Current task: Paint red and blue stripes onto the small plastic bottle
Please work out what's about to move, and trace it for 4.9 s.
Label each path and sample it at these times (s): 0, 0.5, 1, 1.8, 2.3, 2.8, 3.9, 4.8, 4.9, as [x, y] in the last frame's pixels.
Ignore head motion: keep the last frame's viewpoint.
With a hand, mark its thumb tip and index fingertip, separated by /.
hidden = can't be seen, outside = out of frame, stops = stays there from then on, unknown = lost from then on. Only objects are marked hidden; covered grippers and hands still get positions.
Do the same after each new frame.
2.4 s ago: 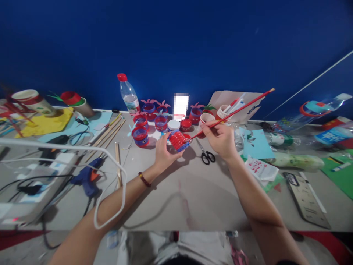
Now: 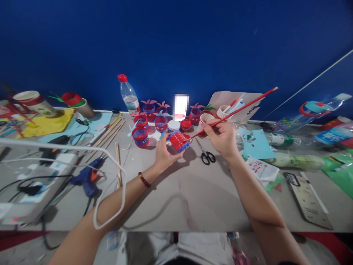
right hand: [201, 124]/[202, 129] [203, 122]/[204, 127] [203, 122]/[205, 128] [203, 123]/[204, 127] [202, 122]/[203, 127] [204, 122]/[205, 127] [200, 124]/[201, 129] [211, 117]/[210, 121] [208, 119]/[208, 123]

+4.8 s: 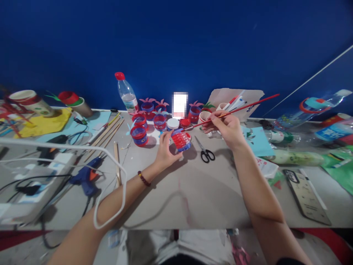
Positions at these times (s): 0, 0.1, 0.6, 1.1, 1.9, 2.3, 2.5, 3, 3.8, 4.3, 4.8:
long red paintbrush: [230, 113] [225, 115] [223, 115] [232, 112] [229, 112] [223, 115] [225, 114] [225, 115] [232, 112] stops
right hand: [209, 115]/[209, 119] [207, 117]/[206, 120] [202, 119]/[203, 122] [207, 116]/[208, 120] [206, 116]/[207, 120] [202, 119]/[203, 122] [205, 117]/[206, 120] [204, 119]/[204, 123] [209, 115]/[210, 119] [204, 118]/[205, 122] [206, 119]/[207, 124]

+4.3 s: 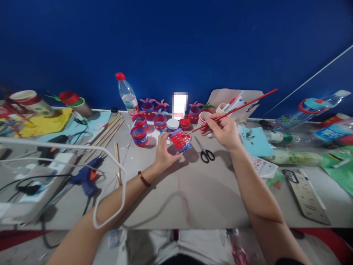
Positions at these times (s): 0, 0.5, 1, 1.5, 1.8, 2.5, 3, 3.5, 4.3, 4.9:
long red paintbrush: [229, 113] [232, 113] [230, 112] [230, 116] [226, 116] [237, 116] [239, 119] [238, 119] [236, 114] [235, 113]
right hand: [204, 118]/[205, 123] [206, 119]/[207, 124] [205, 119]/[206, 123] [209, 120]/[210, 122] [203, 125]/[206, 128] [209, 124]/[208, 126] [205, 127]/[202, 131] [205, 127]/[203, 131] [206, 121]/[207, 126] [206, 122]/[207, 128]

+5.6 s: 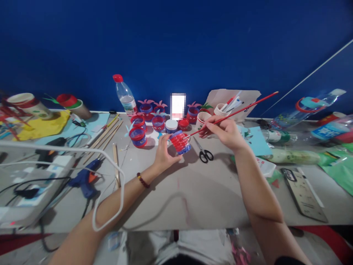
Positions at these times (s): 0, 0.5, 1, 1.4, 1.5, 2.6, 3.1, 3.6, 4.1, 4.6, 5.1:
small red and blue painted plastic bottle: [179, 143] [181, 143] [183, 143] [184, 144] [184, 145] [185, 147] [185, 147] [185, 147] [183, 145] [184, 145] [181, 143]
long red paintbrush: [231, 116] [238, 108] [207, 107] [204, 111] [203, 112] [199, 110] [199, 112] [198, 112] [217, 104] [219, 102] [228, 108]
left hand: [180, 153]/[172, 135] [183, 155]/[173, 136] [183, 155]/[178, 137] [184, 157]/[179, 137] [184, 158]/[180, 137] [186, 160]/[181, 139] [186, 160]/[181, 139] [186, 161]/[183, 139] [186, 160]/[179, 138] [185, 160]/[178, 137] [182, 155]/[175, 136]
right hand: [203, 122]/[204, 128] [210, 111]/[208, 113] [194, 111]/[189, 115] [193, 115]/[189, 118] [193, 115]/[188, 117] [193, 115]/[192, 117] [192, 114]/[189, 118] [193, 115]/[192, 117] [199, 107]/[199, 110] [204, 100]/[206, 106] [207, 111]/[207, 117]

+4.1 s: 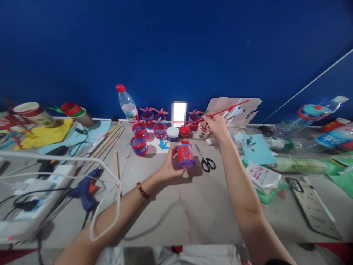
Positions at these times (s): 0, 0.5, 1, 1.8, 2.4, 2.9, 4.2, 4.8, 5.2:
small red and blue painted plastic bottle: [185, 155] [185, 155] [183, 152] [181, 150] stops
long red paintbrush: [218, 113] [221, 112] [230, 121] [231, 125] [229, 127] [228, 128] [225, 129] [231, 128] [228, 129]
left hand: [188, 170]/[181, 147] [187, 170]/[179, 146] [184, 165]/[176, 144] [183, 162]/[172, 143] [181, 161]/[171, 143] stops
right hand: [200, 115]/[201, 119] [206, 110]/[207, 116] [210, 123]/[210, 128] [208, 129]/[208, 134] [207, 131]/[206, 136] [203, 134]/[202, 137] [202, 136]/[202, 139] [206, 133]/[206, 137] [201, 137]/[201, 142]

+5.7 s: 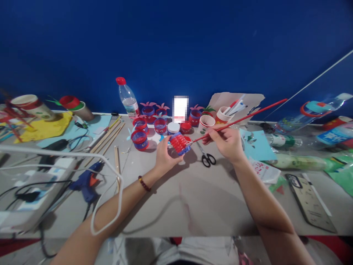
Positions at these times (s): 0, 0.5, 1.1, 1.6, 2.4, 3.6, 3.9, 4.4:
long red paintbrush: [236, 122] [234, 124] [227, 127] [241, 122] [241, 135] [236, 125] [224, 124] [229, 122]
right hand: [208, 129]/[206, 133] [204, 132]/[203, 138] [199, 135]/[198, 138] [210, 126]/[209, 130] [201, 136]/[198, 137] [205, 131]/[204, 134] [204, 125]/[205, 129] [212, 119]/[212, 127]

